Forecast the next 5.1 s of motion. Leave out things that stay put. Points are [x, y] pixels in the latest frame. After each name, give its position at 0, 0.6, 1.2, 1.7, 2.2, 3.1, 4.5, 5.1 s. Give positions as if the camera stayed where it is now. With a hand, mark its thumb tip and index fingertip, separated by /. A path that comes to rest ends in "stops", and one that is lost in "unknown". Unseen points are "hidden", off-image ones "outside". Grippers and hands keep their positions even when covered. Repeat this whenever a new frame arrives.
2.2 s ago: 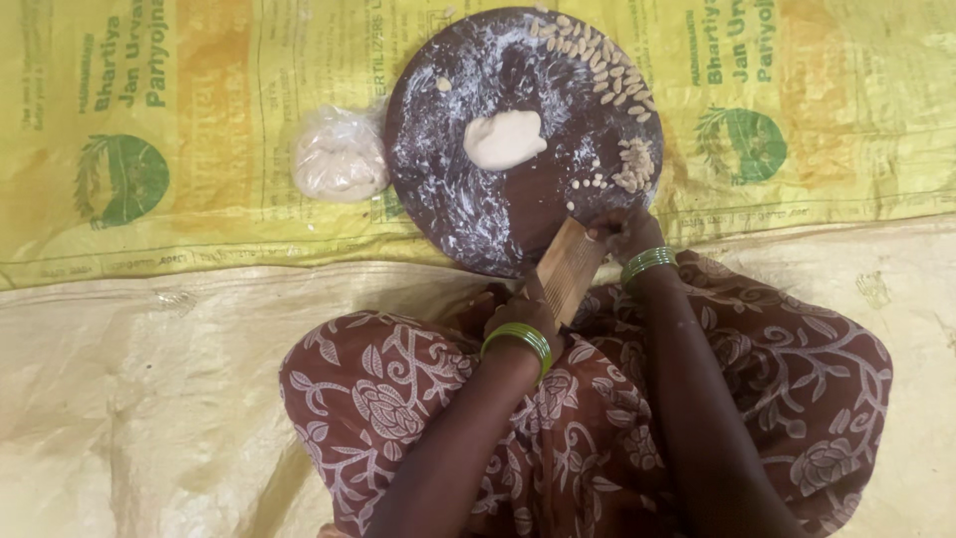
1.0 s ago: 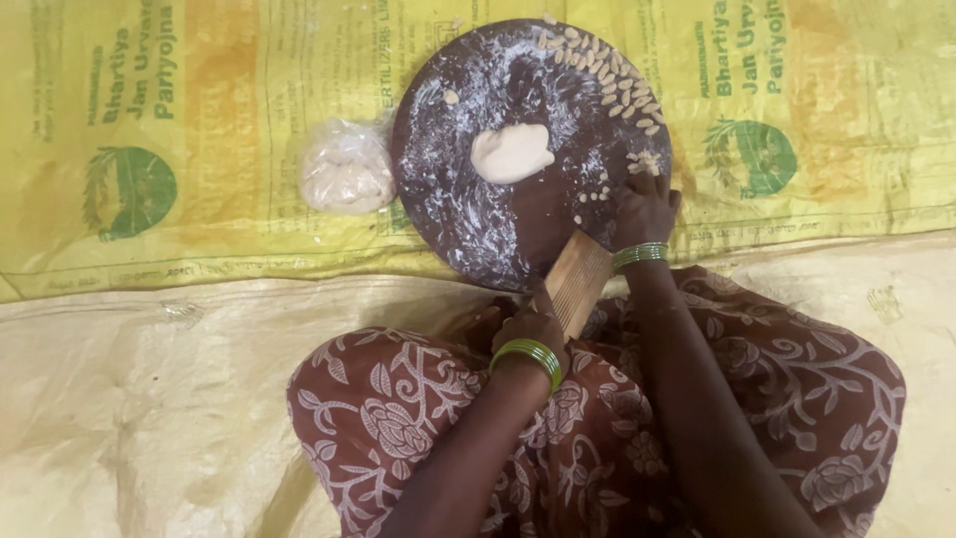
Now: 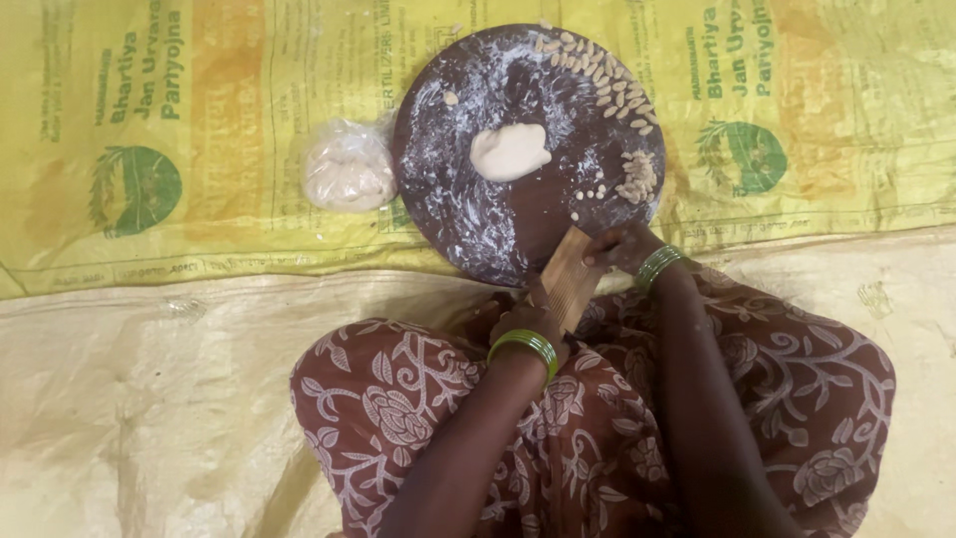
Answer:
right hand: [591, 262]/[590, 253] [589, 263]/[588, 253] [598, 251]/[598, 246] [612, 245]/[604, 237] [649, 193]/[647, 184] [619, 177]/[614, 177] [584, 253]/[597, 242] [603, 246]/[602, 231]

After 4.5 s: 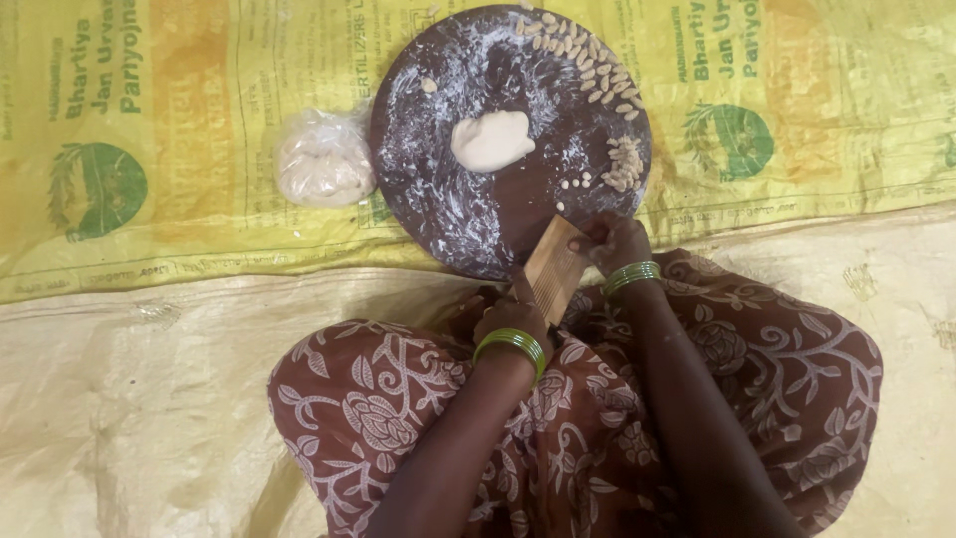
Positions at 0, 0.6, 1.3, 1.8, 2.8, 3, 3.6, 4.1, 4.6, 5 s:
right hand: [572, 246]/[585, 233] [591, 237]/[589, 222] [583, 233]/[584, 227] [641, 178]/[640, 172] [604, 155]/[594, 152] [605, 155]/[601, 149] [603, 174]/[591, 173] [605, 209]/[596, 198] [588, 256]/[585, 247] [574, 254]/[582, 242]

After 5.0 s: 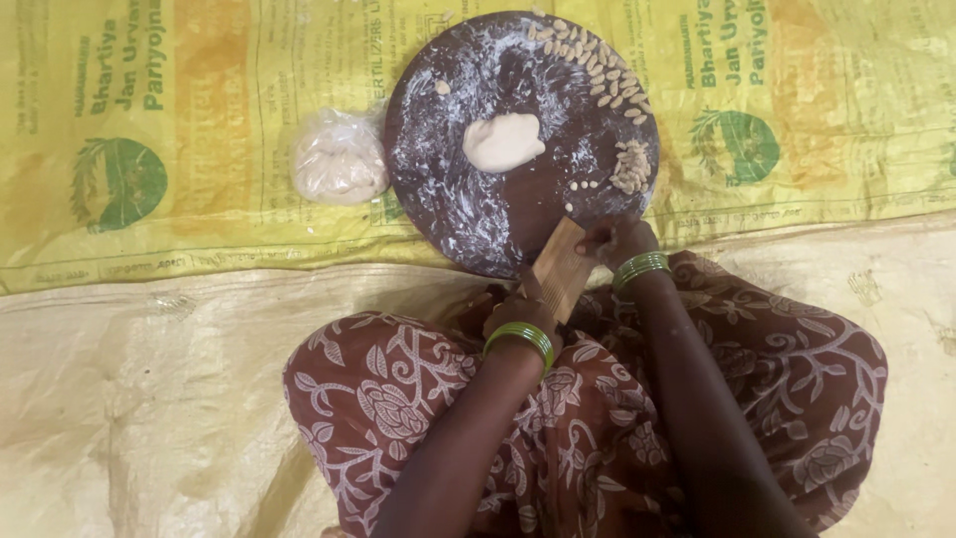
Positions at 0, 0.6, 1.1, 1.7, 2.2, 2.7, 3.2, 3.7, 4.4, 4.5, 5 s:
left hand: [554, 339]/[515, 263] [556, 341]/[517, 266] [555, 339]/[515, 267] [543, 316]/[516, 261] [547, 319]/[519, 262] [552, 331]/[509, 263] stops
right hand: [579, 251]/[587, 239] [595, 231]/[594, 225] [585, 241]/[583, 226] [628, 160]/[625, 157] [614, 179]/[611, 173] [663, 175]/[667, 172] [596, 240]/[595, 237] [576, 252]/[577, 243] [581, 240]/[582, 234] stops

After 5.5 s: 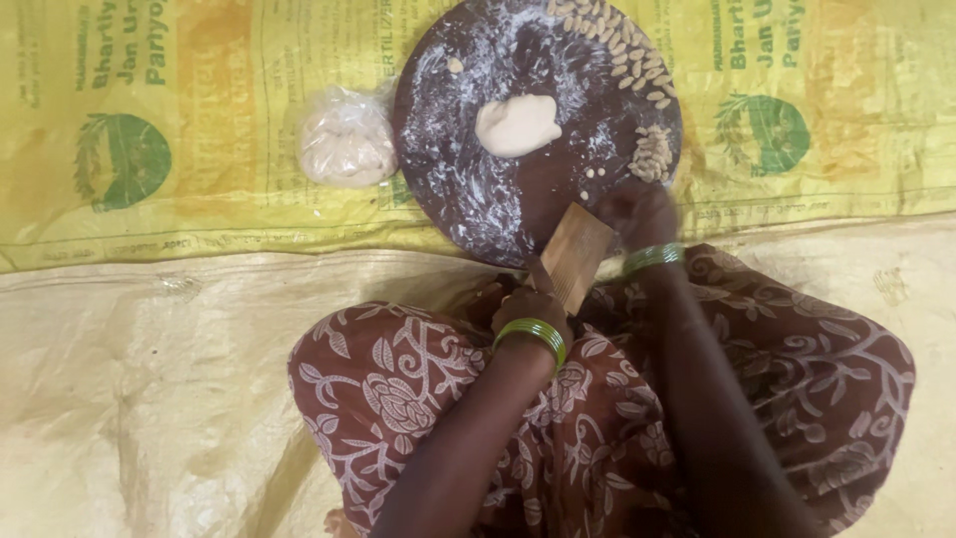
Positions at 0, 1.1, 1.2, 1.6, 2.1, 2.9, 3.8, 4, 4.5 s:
small dough piece: [600, 172] hidden hidden hidden hidden [592, 235] [597, 232] [597, 230] hidden
right hand: [615, 209]/[609, 202] [609, 174]/[612, 172] [616, 189]/[613, 183] [595, 248]/[599, 238] [589, 246]/[593, 233] [614, 223]/[603, 216] [600, 239]/[598, 227] [601, 233]/[598, 223] [671, 157]/[666, 152]

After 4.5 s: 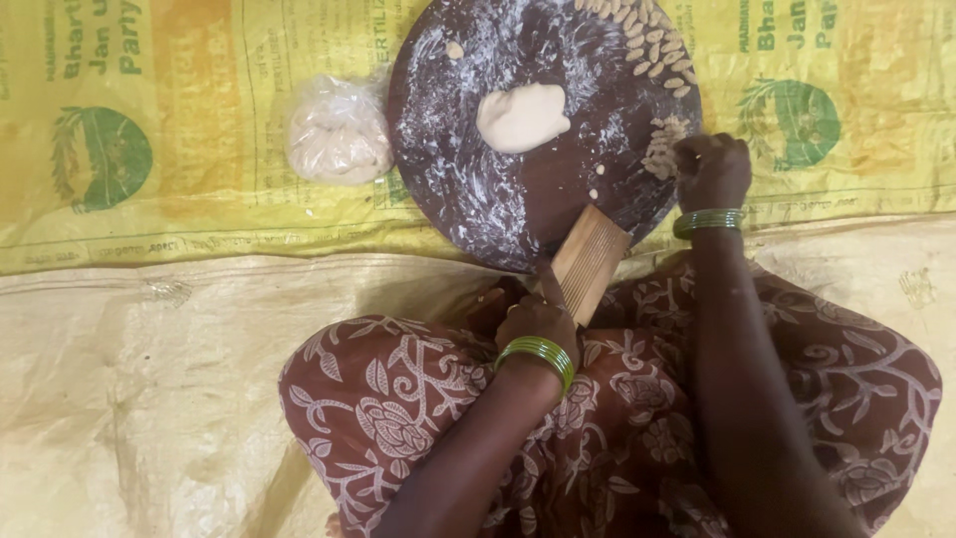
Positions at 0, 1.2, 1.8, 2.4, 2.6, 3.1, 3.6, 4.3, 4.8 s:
small dough piece: [600, 169] hidden hidden [604, 237] [610, 234] hidden hidden hidden hidden
left hand: [566, 330]/[533, 260] [576, 349]/[531, 264] [566, 340]/[528, 261] [571, 348]/[530, 265] [572, 350]/[530, 267] [562, 331]/[533, 261] [568, 342]/[532, 265] [569, 344]/[533, 266] [570, 349]/[524, 269]
right hand: [687, 152]/[682, 146] [603, 257]/[604, 247] [605, 241]/[611, 231] [607, 243]/[610, 229] [615, 235]/[614, 224] [690, 153]/[687, 152] [685, 202]/[676, 163] [614, 189]/[614, 180] [613, 216]/[616, 209]

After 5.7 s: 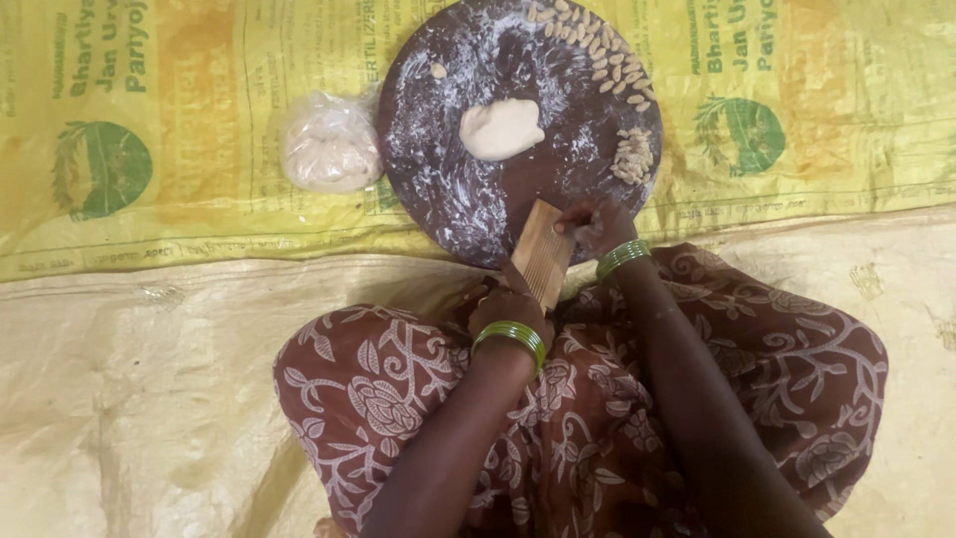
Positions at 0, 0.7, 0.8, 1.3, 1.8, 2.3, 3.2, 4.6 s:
ridged wooden paddle: [542, 254] [543, 253] [546, 253] [549, 250] [553, 245] [555, 254] [540, 222] [540, 219]
left hand: [547, 324]/[495, 255] [553, 325]/[498, 257] [552, 327]/[497, 257] [552, 320]/[502, 255] [554, 319]/[504, 250] [554, 324]/[504, 252] [555, 284]/[488, 238] [555, 279]/[489, 241]
right hand: [561, 228]/[564, 221] [569, 221]/[572, 195] [573, 197]/[573, 187] [652, 160]/[641, 155] [647, 198]/[636, 152] [631, 201]/[642, 162] [589, 222]/[579, 203] [556, 135]/[560, 130]

